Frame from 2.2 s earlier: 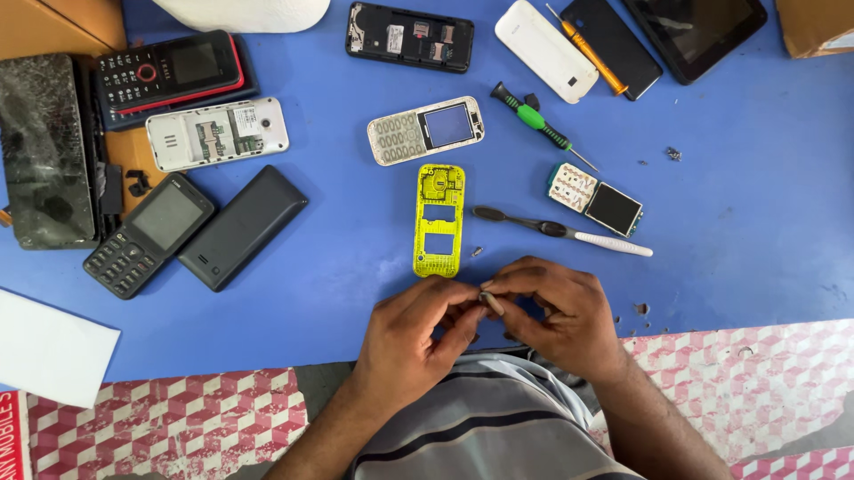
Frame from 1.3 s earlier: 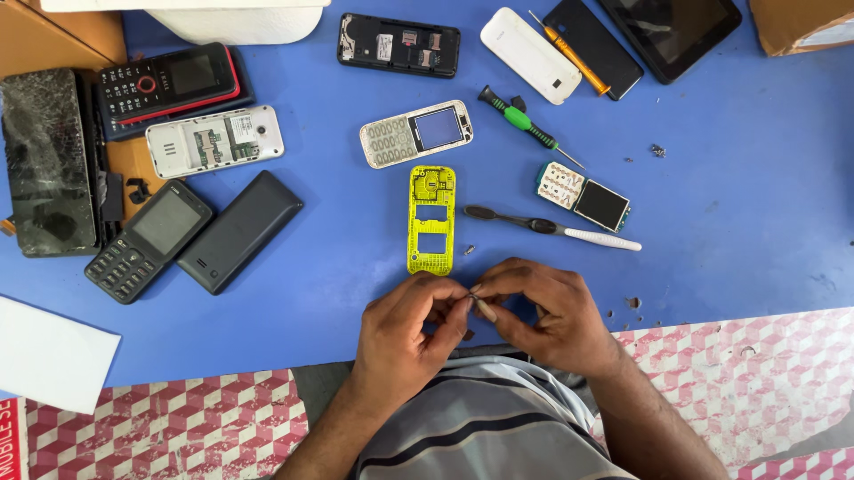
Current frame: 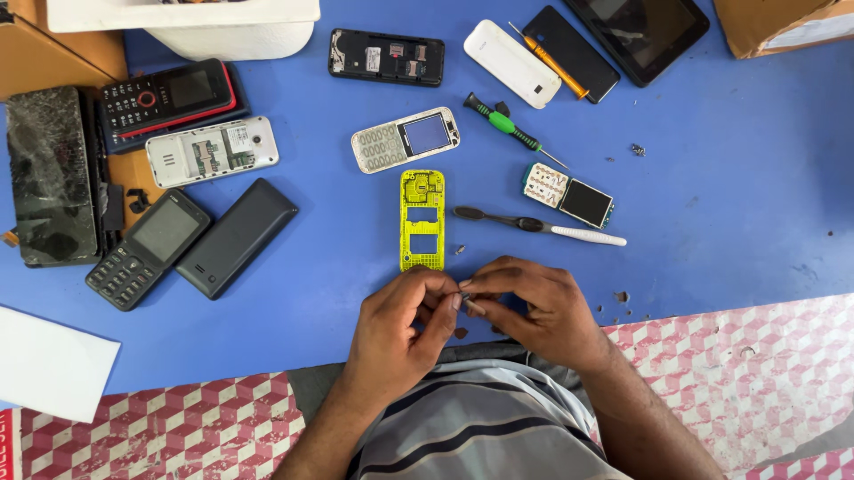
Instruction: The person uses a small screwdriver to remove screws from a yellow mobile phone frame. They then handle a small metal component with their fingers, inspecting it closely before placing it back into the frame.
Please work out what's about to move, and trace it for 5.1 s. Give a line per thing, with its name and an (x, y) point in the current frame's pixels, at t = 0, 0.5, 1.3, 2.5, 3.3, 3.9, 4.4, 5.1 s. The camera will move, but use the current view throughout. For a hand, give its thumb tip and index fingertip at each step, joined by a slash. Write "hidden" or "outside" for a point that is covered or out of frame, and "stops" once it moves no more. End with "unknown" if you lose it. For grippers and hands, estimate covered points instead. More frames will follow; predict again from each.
small metal connector: (463, 295) (467, 299) (488, 284) (481, 283) stops
tiny silver metal piece: (459, 249) (459, 249) (456, 253) (479, 282) (478, 290) stops
left hand: (457, 300)/(452, 294) (456, 302)/(453, 294) (449, 274)/(443, 244) (451, 284)/(463, 267) (460, 281)/(453, 259) (464, 283)/(460, 265) stops
right hand: (474, 310)/(472, 286) (477, 300)/(475, 287) (495, 290)/(492, 275) (486, 288)/(487, 273) (489, 289)/(487, 276) (496, 284)/(489, 279) stops

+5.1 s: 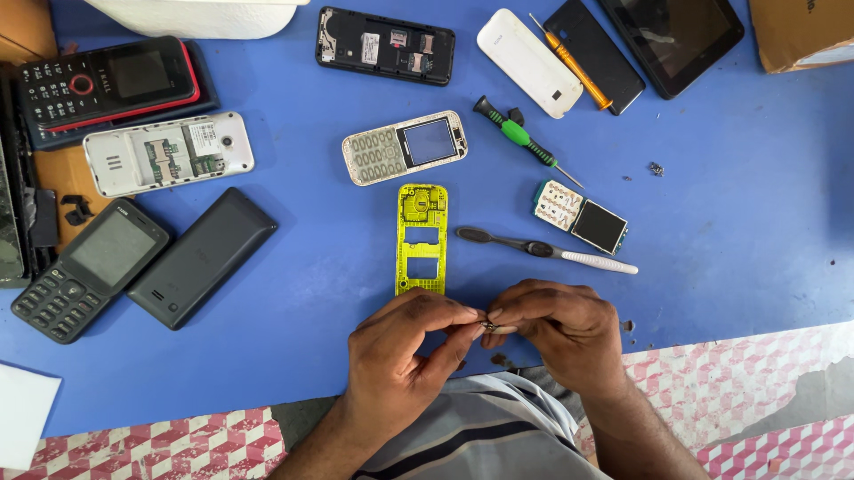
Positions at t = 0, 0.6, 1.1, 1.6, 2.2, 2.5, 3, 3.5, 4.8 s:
left hand: (477, 326)/(468, 309) (473, 324)/(469, 308) (473, 325)/(469, 307) (470, 319)/(462, 306) (473, 322)/(465, 310) (475, 328)/(474, 317) (480, 331)/(479, 317) (476, 326)/(478, 312) (489, 334)/(484, 318)
right hand: (505, 317)/(498, 317) (501, 322)/(498, 318) (502, 321)/(494, 312) (497, 320)/(487, 302) (501, 319)/(495, 308) (503, 324)/(497, 316) (503, 322)/(498, 317) (506, 323)/(502, 317) (506, 341)/(508, 322)

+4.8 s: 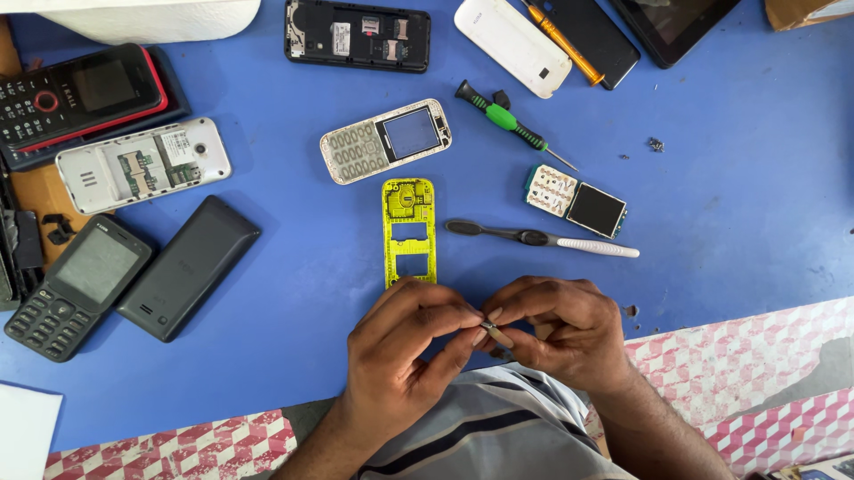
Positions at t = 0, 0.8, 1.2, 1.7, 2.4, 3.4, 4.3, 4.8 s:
small metal connector: (487, 324) (476, 321) (475, 324) (489, 346) (486, 336) (480, 332) stops
left hand: (478, 330)/(471, 315) (469, 324)/(461, 314) (466, 325)/(459, 317) (475, 342)/(471, 341) (470, 336)/(466, 335) (460, 330)/(460, 331) (460, 323)/(460, 327) (469, 329)/(465, 314)
right hand: (498, 335)/(500, 315) (490, 332)/(487, 310) (485, 339)/(484, 317) (489, 347)/(501, 336) (495, 344)/(509, 335) (489, 342)/(503, 331) stops

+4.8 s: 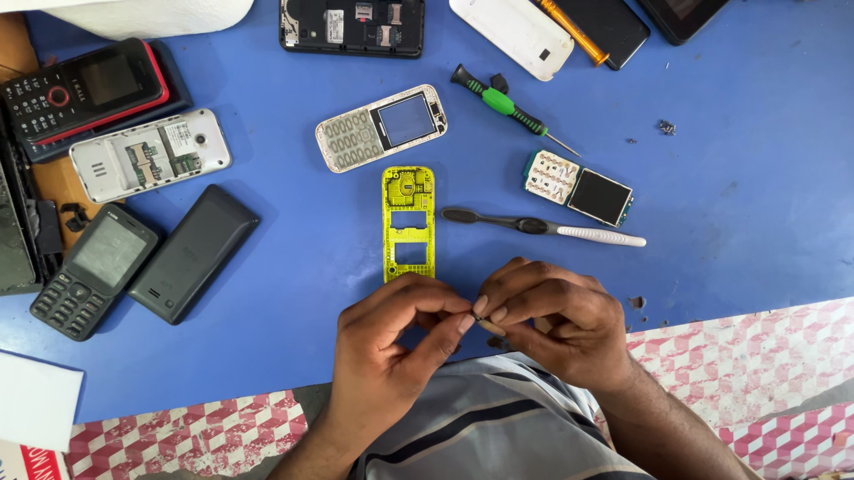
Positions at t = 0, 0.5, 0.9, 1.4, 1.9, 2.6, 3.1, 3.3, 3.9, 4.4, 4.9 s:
small metal connector: (476, 317) (476, 308) (475, 309) (473, 309) (480, 307) (485, 303) (488, 301) (489, 299) (491, 307) stops
left hand: (467, 319)/(462, 304) (464, 314)/(457, 309) (466, 314)/(459, 310) (465, 313)/(456, 308) (471, 323)/(465, 295) (477, 311)/(475, 294) (483, 308)/(481, 287) (481, 307)/(472, 285) (487, 312)/(484, 292) (486, 310)/(479, 294) (483, 314)/(485, 307)
right hand: (492, 330)/(504, 318) (500, 319)/(511, 284) (502, 313)/(517, 251) (508, 312)/(506, 250) (508, 302)/(509, 247) (506, 313)/(506, 256) (505, 313)/(519, 257) (507, 313)/(519, 253) (511, 316)/(514, 257) (507, 316)/(513, 263) (504, 313)/(511, 263)

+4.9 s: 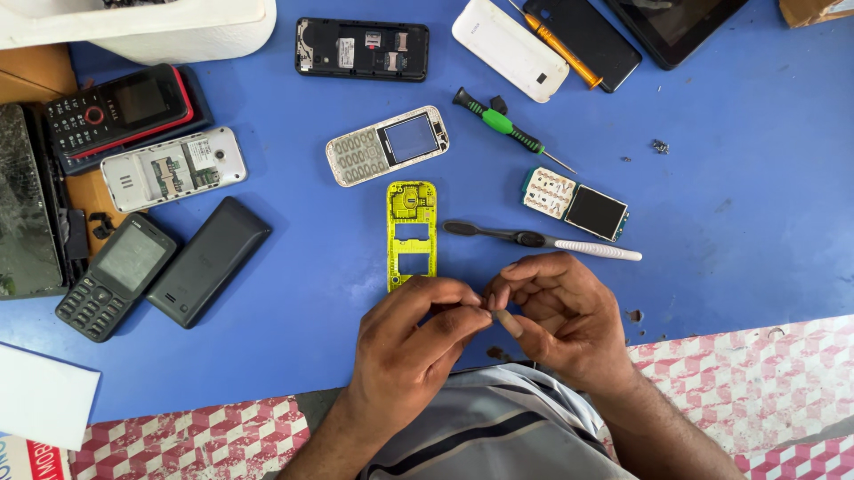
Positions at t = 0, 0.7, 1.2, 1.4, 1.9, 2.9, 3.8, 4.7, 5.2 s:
small metal connector: (492, 313) (482, 312) (483, 321) (483, 321) (485, 322) (485, 323) (486, 331) (481, 321) (480, 331)
left hand: (481, 321)/(481, 313) (470, 316)/(464, 306) (471, 322)/(467, 311) (469, 322)/(468, 310) (473, 322)/(470, 313) (470, 324)/(469, 313) (473, 334)/(470, 320) (480, 337)/(464, 324) (482, 348)/(460, 325)
right hand: (502, 321)/(509, 273) (507, 318)/(519, 265) (498, 339)/(525, 294) (496, 338)/(524, 295) (499, 341)/(520, 294) (494, 339)/(517, 294) (494, 351)/(518, 297) (497, 335)/(520, 292) (498, 341)/(511, 297)

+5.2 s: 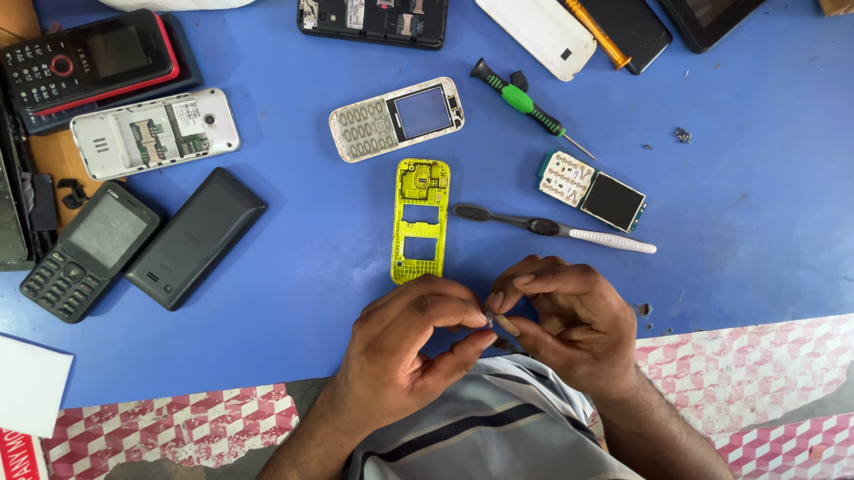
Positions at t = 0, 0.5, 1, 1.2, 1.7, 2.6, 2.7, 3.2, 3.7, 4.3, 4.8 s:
small metal connector: (490, 320) (493, 318) (501, 316) (499, 316) (493, 315) (493, 309) (494, 309) (491, 310) (491, 308) (491, 300) (494, 300)
left hand: (491, 338)/(471, 314) (489, 328)/(483, 307) (494, 325)/(504, 297) (497, 325)/(497, 297) (491, 321)/(485, 300) (479, 309)/(480, 295) (477, 306)/(478, 295) (476, 307)/(479, 293) (472, 303)/(475, 290) (479, 309)/(473, 295) (487, 307)/(480, 295)
right hand: (506, 330)/(523, 285) (502, 328)/(519, 287) (515, 316)/(526, 272) (516, 320)/(523, 281) (510, 322)/(513, 296) (511, 315)/(511, 293) (513, 308)/(510, 292) (505, 322)/(506, 290) (507, 332)/(509, 286) (495, 318)/(506, 293) (499, 320)/(508, 296)

